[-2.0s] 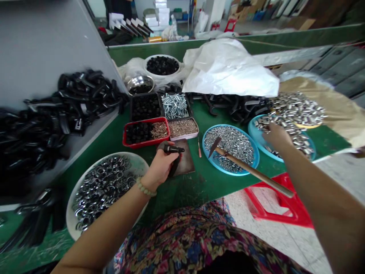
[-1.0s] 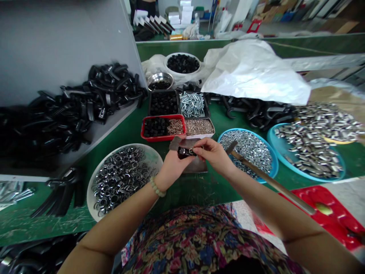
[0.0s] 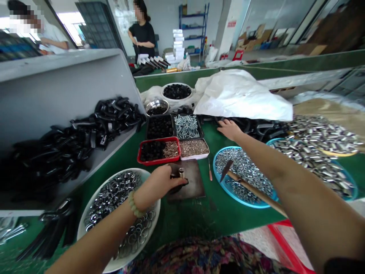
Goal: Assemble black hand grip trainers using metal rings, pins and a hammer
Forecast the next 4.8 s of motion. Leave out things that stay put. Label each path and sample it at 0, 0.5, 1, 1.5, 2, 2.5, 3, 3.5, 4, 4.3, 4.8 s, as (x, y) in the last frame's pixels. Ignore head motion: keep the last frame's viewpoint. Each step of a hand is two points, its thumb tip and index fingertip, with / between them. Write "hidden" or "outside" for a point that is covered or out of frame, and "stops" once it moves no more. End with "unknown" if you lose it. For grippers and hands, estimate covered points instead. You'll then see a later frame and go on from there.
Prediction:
black grip handle with straight head: (176, 183) (178, 192) (170, 211) (176, 208) (183, 186) (176, 186) (176, 186) (179, 186) (184, 187) (183, 187) (181, 185)
black grip handle with curved head: hidden (196, 175) (202, 201) (193, 208) (178, 174) (179, 174) (179, 174) (182, 172) (186, 170) (185, 170) (183, 170)
small silver metal sleeve: (181, 173) (176, 172) (179, 182) (181, 180) (189, 179) stops
wooden-handled hammer: (251, 189) (251, 189) (251, 189) (251, 189) (251, 189) (251, 189) (251, 189) (243, 188) (242, 192) (218, 192) (221, 192)
left hand: (187, 179)/(181, 180) (178, 175)/(176, 183) (183, 191)/(174, 195) (183, 185)/(179, 190) (180, 187)/(181, 189) (171, 146)/(171, 147) (173, 151)/(172, 141) (178, 177)/(180, 169) (182, 181)/(184, 180) (180, 182)/(182, 181) (179, 175)/(177, 175)
right hand: (218, 128)/(215, 132) (193, 158)/(194, 163) (179, 178)/(188, 189) (186, 171)/(183, 183) (173, 145)/(173, 147) (192, 166)/(191, 166) (191, 173)/(193, 175) (220, 174)/(218, 168) (226, 179)/(224, 173) (206, 180)/(203, 173) (212, 180)/(208, 175)

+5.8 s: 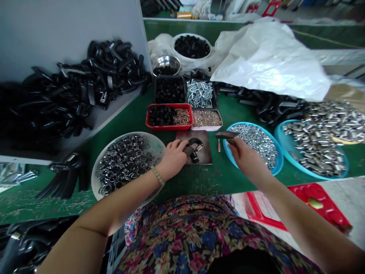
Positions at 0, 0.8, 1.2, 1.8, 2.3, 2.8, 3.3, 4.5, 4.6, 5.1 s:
black grip handle with straight head: (191, 155) (185, 153) (185, 153) (184, 155) hidden hidden hidden (185, 154) (185, 154) (185, 151)
black grip handle with curved head: (193, 141) (196, 152) stops
small silver metal sleeve: (198, 148) hidden hidden (189, 141) stops
wooden-handled hammer: (245, 158) (264, 158) (264, 158) (264, 158) (264, 158) (264, 158) (257, 158) (217, 156) (219, 156) (258, 160)
left hand: (186, 157)/(192, 146) (202, 114)/(199, 117) (202, 110)/(202, 112) (189, 146)/(187, 145) (188, 150)/(189, 149) (188, 156)/(191, 149) (187, 156)/(190, 149) (188, 157)/(189, 149) (186, 154)/(186, 144) (203, 114)/(203, 117)
right hand: (227, 147)/(226, 142) (206, 117)/(206, 117) (197, 135)/(195, 135) (193, 138)/(192, 138) (197, 138)/(195, 138) (195, 138)/(194, 138) (223, 140)/(221, 130) (213, 149)/(208, 138) (214, 152)/(208, 138) (248, 151)/(251, 140)

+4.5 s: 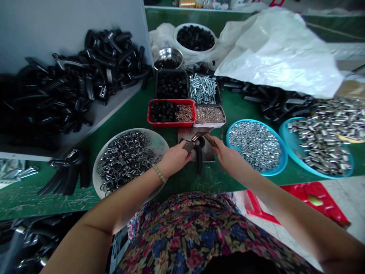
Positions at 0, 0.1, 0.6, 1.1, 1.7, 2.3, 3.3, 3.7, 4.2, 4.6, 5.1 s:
black grip handle with straight head: (188, 151) (188, 152) (188, 149) (188, 149) (188, 144) (189, 144) hidden hidden (188, 147) stops
wooden-handled hammer: (225, 156) (229, 157) (267, 161) (269, 162) (269, 162) (269, 162) (266, 162) (264, 159) (223, 161) (256, 155) (271, 163)
left hand: (191, 155)/(193, 147) (190, 152)/(190, 142) (208, 111)/(208, 114) (210, 111)/(208, 112) (191, 154)/(194, 149) (193, 155)/(198, 151) (199, 145)/(195, 144) (194, 154)/(196, 145) (184, 161)/(189, 153) (180, 130)/(180, 126) (184, 111)/(184, 111)
right hand: (218, 148)/(213, 136) (219, 151)/(213, 137) (254, 151)/(257, 139) (217, 144)/(219, 145) (211, 139)/(211, 141) (207, 134)/(210, 136) (242, 152)/(238, 145) (252, 149)/(254, 142) (217, 158)/(212, 142) (240, 149)/(241, 135) (202, 153)/(208, 153)

